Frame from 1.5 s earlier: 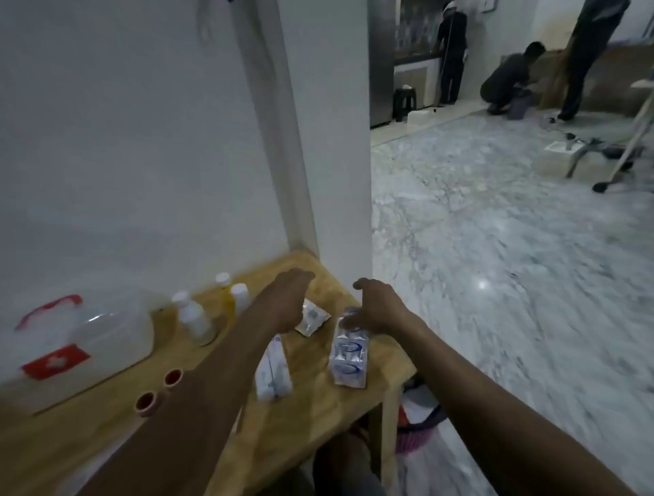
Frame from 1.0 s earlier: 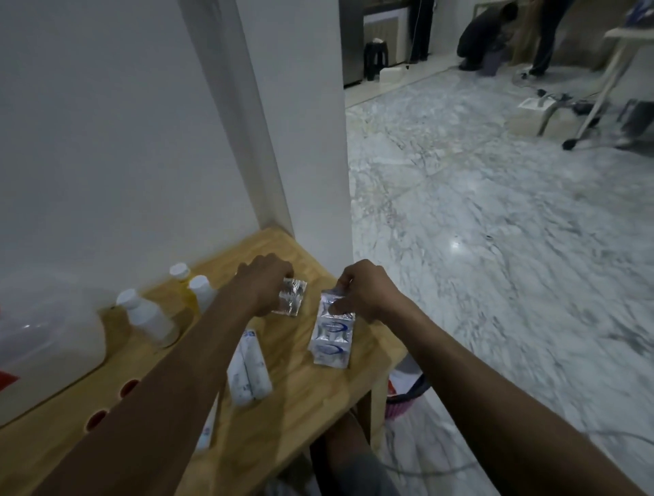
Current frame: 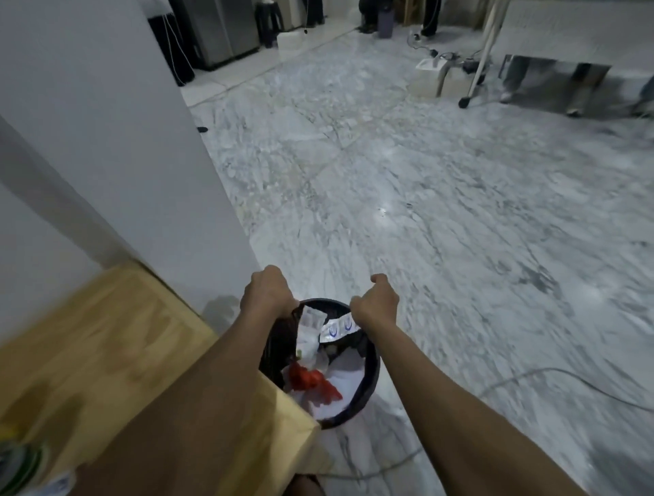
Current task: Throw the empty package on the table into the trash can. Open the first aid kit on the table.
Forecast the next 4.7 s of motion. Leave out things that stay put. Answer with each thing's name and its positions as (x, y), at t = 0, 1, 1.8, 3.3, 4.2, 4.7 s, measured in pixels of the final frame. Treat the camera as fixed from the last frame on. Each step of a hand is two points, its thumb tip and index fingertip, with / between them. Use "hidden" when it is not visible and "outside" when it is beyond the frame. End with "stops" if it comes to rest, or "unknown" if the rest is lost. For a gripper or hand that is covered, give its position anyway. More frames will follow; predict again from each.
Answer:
left hand: (297, 301)/(279, 293) outside unknown
right hand: (359, 301)/(373, 278) outside/(9, 272) outside unknown

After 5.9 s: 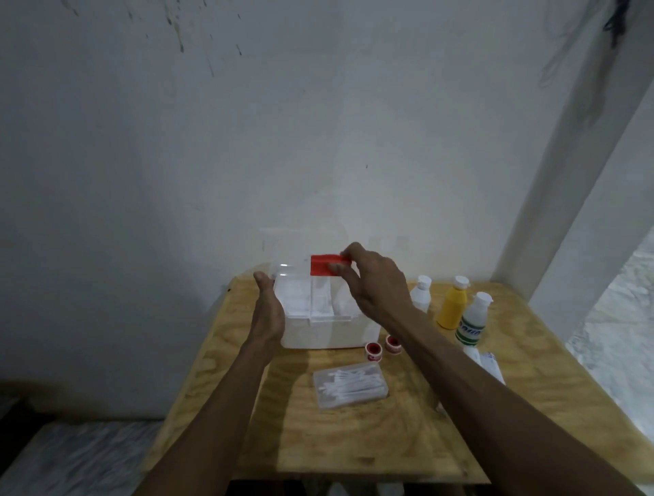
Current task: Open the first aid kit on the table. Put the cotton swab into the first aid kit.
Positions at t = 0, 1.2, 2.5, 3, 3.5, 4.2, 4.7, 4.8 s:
translucent first aid kit with red latch: (325, 307) (330, 294) (329, 300) stops
clear box of cotton swabs: (349, 386) (349, 386) (346, 387) (348, 365) (361, 295) hidden hidden hidden
left hand: (258, 265)/(289, 277) (308, 281)/(283, 266) stops
right hand: (334, 260)/(344, 260) (340, 185)/(348, 179) (342, 391)/(337, 359) (342, 381)/(339, 335) (339, 274)/(354, 262) (353, 300)/(357, 290) (344, 290)/(342, 299) (345, 286)/(341, 299)

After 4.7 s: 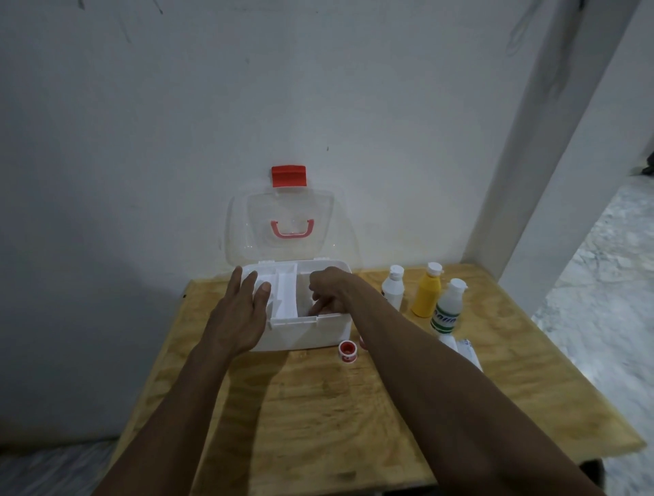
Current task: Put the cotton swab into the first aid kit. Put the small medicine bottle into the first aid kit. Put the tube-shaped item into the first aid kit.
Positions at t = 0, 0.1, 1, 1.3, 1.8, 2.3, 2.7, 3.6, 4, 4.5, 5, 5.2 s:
small red and white round container: (347, 352) (347, 352) (347, 352) (347, 352) (349, 350) (342, 353) (248, 280) (250, 285) stops
small red and white round container: (364, 343) (364, 343) (364, 343) (364, 343) (367, 339) (378, 336) (293, 269) (265, 279) stops
short white wrapped roll: (407, 359) (407, 359) (407, 359) (407, 359) (407, 359) (407, 359) (407, 359) (407, 359) (407, 359) (411, 361) (379, 360) (354, 344)
white wrapped roll with blue print: (436, 387) (436, 387) (436, 387) (436, 387) (436, 387) (436, 387) (436, 387) (436, 387) (436, 387) (449, 391) (433, 376) (426, 370)
left hand: (265, 284)/(255, 270) (265, 284)/(255, 270) (266, 285)/(255, 270) (265, 283)/(251, 272) (358, 354)/(355, 347) (349, 360)/(348, 350) (254, 281)/(247, 279) (259, 283)/(252, 277) (306, 293)/(302, 280) (423, 345)/(400, 341) (391, 356)/(381, 347) (362, 346)/(354, 322)
right hand: (312, 287)/(311, 296) (313, 283)/(310, 297) (306, 276)/(305, 294) (343, 270)/(340, 273) (364, 341)/(365, 337) (374, 336)/(377, 333) (285, 270)/(289, 272) (262, 279)/(263, 273) (362, 278)/(355, 275) (432, 362)/(433, 349) (427, 366)/(419, 351) (411, 361)/(409, 340)

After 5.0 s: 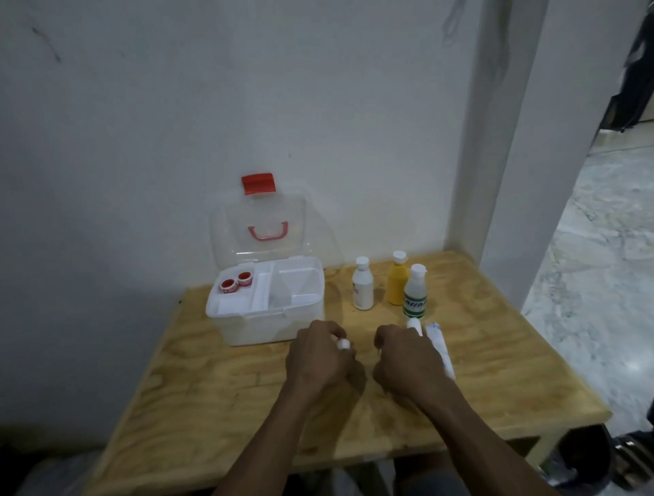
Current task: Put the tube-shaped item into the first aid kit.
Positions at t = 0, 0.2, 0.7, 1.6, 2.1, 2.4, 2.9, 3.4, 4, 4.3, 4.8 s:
short white wrapped roll: (343, 345) (310, 329) (226, 288) (227, 298) (228, 303) stops
white wrapped roll with blue print: (376, 352) (369, 346) (257, 278) (260, 292) stops
long white wrapped roll: (415, 331) (415, 331) (415, 331) (415, 331) (415, 331) (414, 347) (365, 322) (261, 266) (270, 293) stops
long white wrapped roll: (440, 349) (440, 349) (440, 349) (440, 349) (440, 349) (430, 353) (382, 328) (298, 261) (289, 298) stops
left hand: (353, 340)/(346, 333) (317, 330)/(311, 310) (235, 290)/(224, 281) (240, 282)/(227, 279) (392, 327)/(382, 315) (417, 331)/(403, 323) (368, 317)/(362, 281) (264, 260)/(257, 237) (272, 296)/(278, 283) (269, 299)/(278, 285) (265, 296)/(277, 280)
right hand: (384, 347)/(381, 334) (364, 342)/(364, 323) (248, 273)/(258, 251) (261, 277)/(266, 268) (435, 327)/(443, 317) (430, 343)/(437, 327) (379, 321)/(378, 282) (295, 250)/(293, 237) (292, 300)/(284, 284) (289, 300)/(283, 267) (290, 301)/(282, 268)

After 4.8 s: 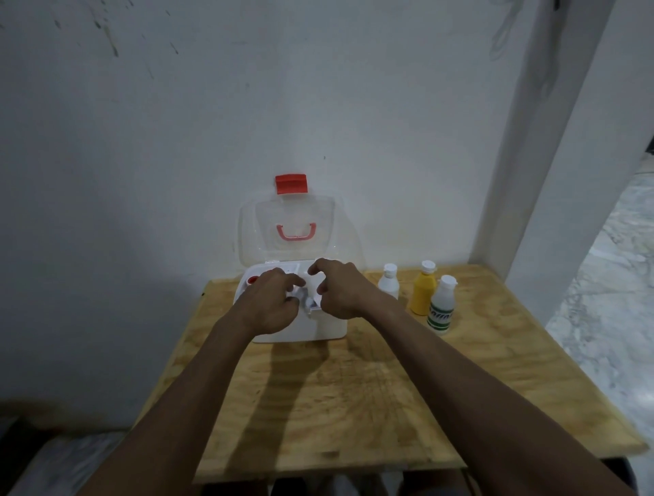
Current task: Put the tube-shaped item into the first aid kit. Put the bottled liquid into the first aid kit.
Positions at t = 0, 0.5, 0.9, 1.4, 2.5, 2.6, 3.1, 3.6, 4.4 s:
small white bottle: (388, 285) (388, 285) (388, 285) (395, 294) (309, 277) (307, 281) stops
white bottle with green label: (441, 304) (441, 304) (441, 304) (443, 308) (326, 287) (326, 290) stops
yellow bottle with white cap: (423, 288) (423, 288) (423, 288) (423, 288) (423, 288) (423, 288) (423, 288) (423, 288) (347, 234)
left hand: (293, 295)/(304, 281) (293, 290)/(298, 271) (374, 268)/(371, 241) (398, 283)/(399, 265) (315, 266)/(313, 255) (314, 272)/(311, 260) (315, 273)/(313, 260) (293, 269)/(276, 258) (280, 284)/(256, 270)
right hand: (318, 302)/(311, 269) (336, 295)/(320, 265) (434, 255)/(437, 240) (444, 288)/(443, 280) (323, 274)/(322, 264) (322, 283)/(321, 268) (324, 285)/(324, 266) (368, 257)/(367, 238) (356, 211)/(355, 198)

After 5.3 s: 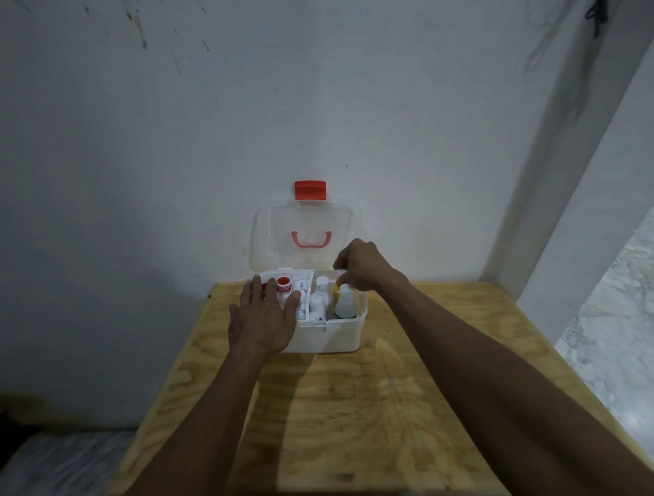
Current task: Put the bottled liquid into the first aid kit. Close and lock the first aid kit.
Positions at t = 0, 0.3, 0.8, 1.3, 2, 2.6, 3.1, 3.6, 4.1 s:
left hand: (293, 293)/(271, 277) (294, 293)/(271, 276) (293, 291)/(270, 273) (292, 280)/(259, 262) (275, 286)/(285, 297) (283, 300)/(267, 323) (286, 286)/(268, 274) (285, 284)/(266, 272) (299, 316)/(274, 281)
right hand: (338, 284)/(338, 267) (337, 268)/(342, 259) (343, 218)/(357, 199) (327, 223)/(341, 207) (330, 295)/(347, 263) (339, 294)/(359, 277) (335, 302)/(354, 281) (322, 313)/(356, 281) (316, 319)/(342, 279)

